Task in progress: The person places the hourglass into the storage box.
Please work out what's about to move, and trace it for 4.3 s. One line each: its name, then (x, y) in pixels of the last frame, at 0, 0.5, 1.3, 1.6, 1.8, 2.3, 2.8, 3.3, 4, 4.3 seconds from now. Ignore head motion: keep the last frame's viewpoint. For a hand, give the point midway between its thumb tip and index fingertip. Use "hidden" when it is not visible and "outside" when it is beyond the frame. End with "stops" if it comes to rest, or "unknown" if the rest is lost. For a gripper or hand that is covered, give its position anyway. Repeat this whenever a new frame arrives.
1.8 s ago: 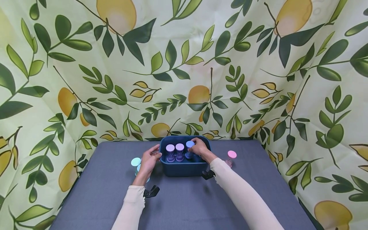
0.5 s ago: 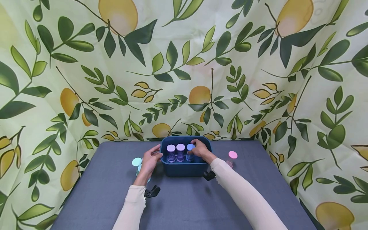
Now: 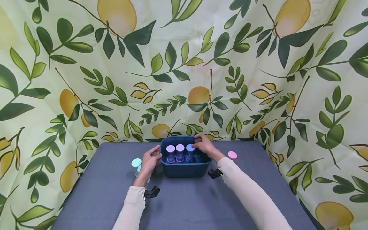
pink hourglass: (232, 157) (232, 157) (232, 157) (232, 157) (232, 157) (232, 157) (229, 159) (228, 159) (226, 155) (224, 152)
right hand: (195, 143) (204, 136) (228, 143) (235, 148) (237, 150) (236, 154) (235, 157) (235, 157) (233, 153) (232, 149)

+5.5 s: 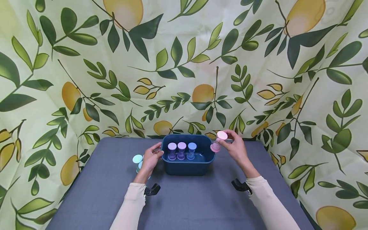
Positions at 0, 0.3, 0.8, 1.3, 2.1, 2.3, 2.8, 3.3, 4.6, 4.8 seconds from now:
pink hourglass: (219, 141) (213, 141) (200, 143) (190, 147) (180, 151) (177, 152) (173, 154) (172, 157) stops
right hand: (222, 137) (216, 137) (202, 139) (191, 143) (179, 149) (176, 151) (173, 154) (170, 158) (174, 161) (173, 161)

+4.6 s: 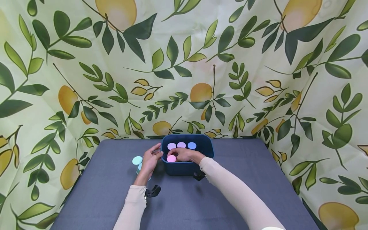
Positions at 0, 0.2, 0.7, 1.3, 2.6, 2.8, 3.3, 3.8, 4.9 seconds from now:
right hand: (173, 161) (173, 162) (174, 158) (181, 151) (215, 141) (218, 142) (217, 145) stops

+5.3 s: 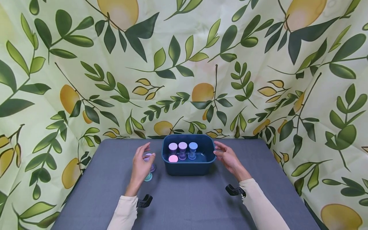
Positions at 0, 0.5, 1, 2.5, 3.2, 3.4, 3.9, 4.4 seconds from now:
mint green hourglass: (139, 164) (139, 164) (139, 164) (140, 165) (128, 163) (125, 161) (123, 154) (131, 148)
left hand: (153, 150) (145, 156) (139, 159) (139, 164) (127, 160) (123, 158) (121, 151) (130, 145)

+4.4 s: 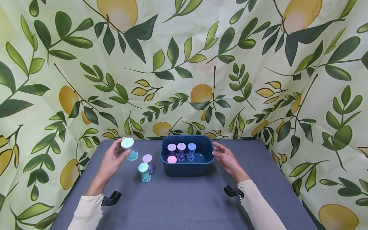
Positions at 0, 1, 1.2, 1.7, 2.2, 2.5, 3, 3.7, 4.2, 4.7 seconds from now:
mint green hourglass: (130, 149) (159, 143) (165, 143) (182, 146) (194, 150) (197, 152) (199, 156) (203, 159) stops
left hand: (129, 145) (160, 139) (167, 138) (184, 142) (196, 147) (200, 150) (203, 155) (206, 161) stops

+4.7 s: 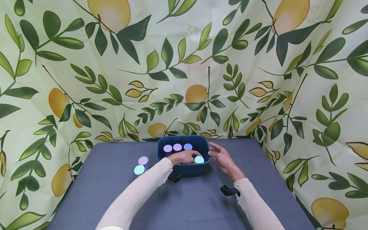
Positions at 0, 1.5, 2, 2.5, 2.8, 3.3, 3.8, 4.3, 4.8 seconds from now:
left hand: (201, 163) (201, 155) (188, 154) (169, 149) (156, 146) (141, 149) (136, 158) (137, 167) (139, 171)

